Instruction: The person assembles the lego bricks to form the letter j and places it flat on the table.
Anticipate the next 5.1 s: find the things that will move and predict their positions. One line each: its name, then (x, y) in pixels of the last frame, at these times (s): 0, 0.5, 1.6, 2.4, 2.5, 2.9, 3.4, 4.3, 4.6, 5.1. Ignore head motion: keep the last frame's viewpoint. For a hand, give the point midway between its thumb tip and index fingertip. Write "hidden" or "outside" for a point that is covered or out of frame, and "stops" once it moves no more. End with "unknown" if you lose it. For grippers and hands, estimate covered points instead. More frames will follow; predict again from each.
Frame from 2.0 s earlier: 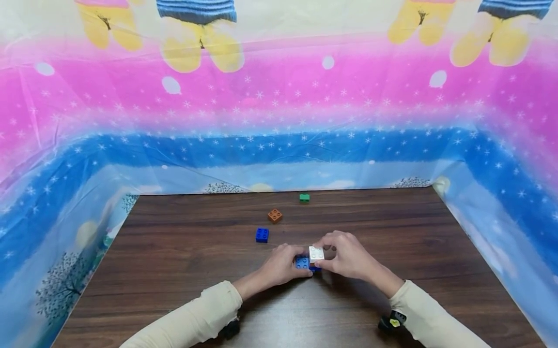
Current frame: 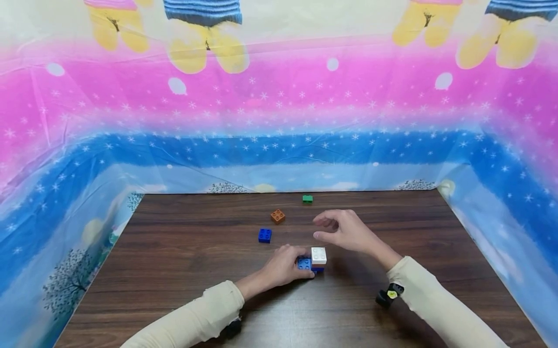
orange square lego brick: (277, 216) (277, 216) (277, 216) (277, 216) (277, 215) (278, 215) (280, 210) (289, 209) (292, 213) (298, 223)
right hand: (307, 226) (302, 219) (280, 210) (272, 213) (272, 214) (273, 213) (273, 210) (281, 210) (284, 214) (289, 222)

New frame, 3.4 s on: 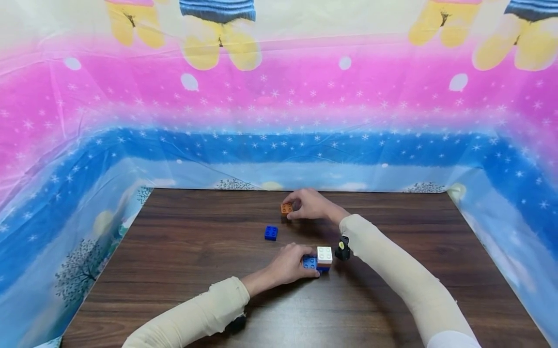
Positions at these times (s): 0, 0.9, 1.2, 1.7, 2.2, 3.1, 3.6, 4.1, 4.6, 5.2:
orange square lego brick: (287, 208) (296, 208) (300, 212) (305, 222) (313, 229) (324, 242) (327, 247) stops
right hand: (280, 208) (288, 208) (291, 212) (296, 220) (304, 228) (315, 240) (317, 245) stops

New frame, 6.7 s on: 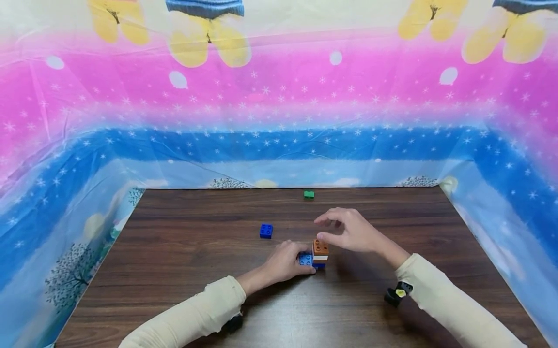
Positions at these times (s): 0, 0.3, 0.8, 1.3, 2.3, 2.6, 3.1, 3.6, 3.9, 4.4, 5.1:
dark blue square lego brick: (266, 231) (266, 231) (266, 231) (266, 231) (266, 231) (266, 231) (269, 226) (274, 210) (279, 205) (295, 204) (308, 220)
right hand: (309, 227) (302, 217) (291, 208) (280, 206) (262, 223) (262, 228) (265, 222) (270, 209) (275, 204) (288, 203) (301, 218)

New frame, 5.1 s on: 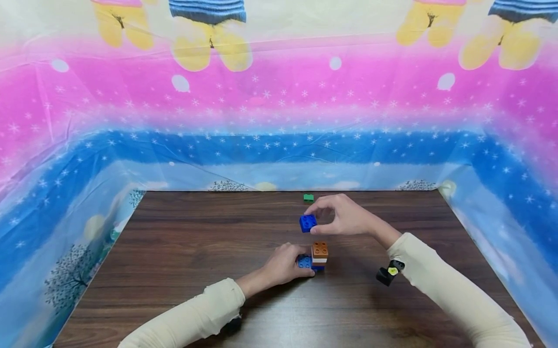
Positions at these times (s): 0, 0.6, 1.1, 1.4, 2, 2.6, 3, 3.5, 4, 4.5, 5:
dark blue square lego brick: (308, 222) (318, 235) (322, 242) stops
right hand: (301, 221) (311, 233) (313, 240) (314, 242) (312, 242) (312, 243) (312, 243) (312, 244) (315, 242) (315, 247) (314, 248)

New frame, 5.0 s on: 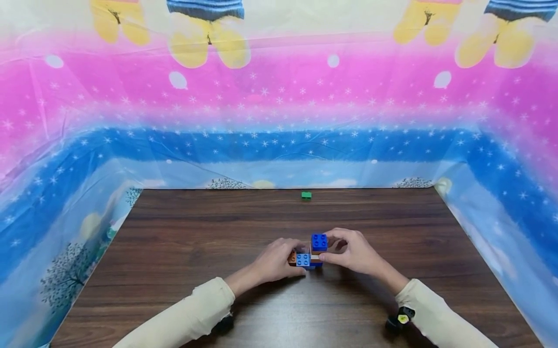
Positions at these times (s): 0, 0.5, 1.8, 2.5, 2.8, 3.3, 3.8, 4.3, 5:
white square lego brick: (316, 257) (316, 257) (314, 235) (313, 229) stops
orange square lego brick: (317, 253) (318, 253) (315, 228) (314, 221) stops
dark blue square lego brick: (319, 242) (320, 242) (315, 218) (314, 213) (312, 213) (312, 214) (311, 217) stops
light blue, dark blue and orange lego assembly: (304, 261) (303, 261) (303, 254) stops
left hand: (300, 254) (289, 254) (288, 246) (287, 242) (287, 240) (287, 240) (286, 239) (286, 239) (291, 242)
right hand: (312, 245) (312, 245) (311, 220) (309, 215) (307, 214) (306, 216) (307, 218) (307, 219) (310, 204)

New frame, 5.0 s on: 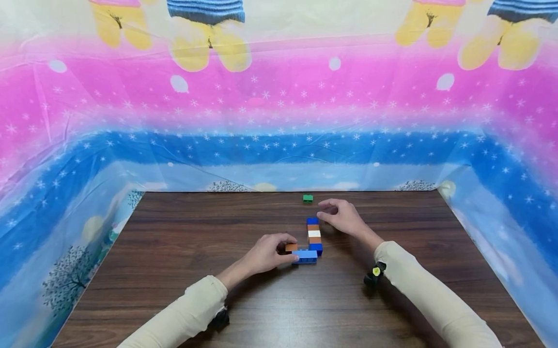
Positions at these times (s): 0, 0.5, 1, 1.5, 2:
small green lego brick: (308, 198) (308, 198) (307, 198) (307, 205) (309, 212)
right hand: (311, 207) (306, 197) (302, 196) (302, 203) (304, 209)

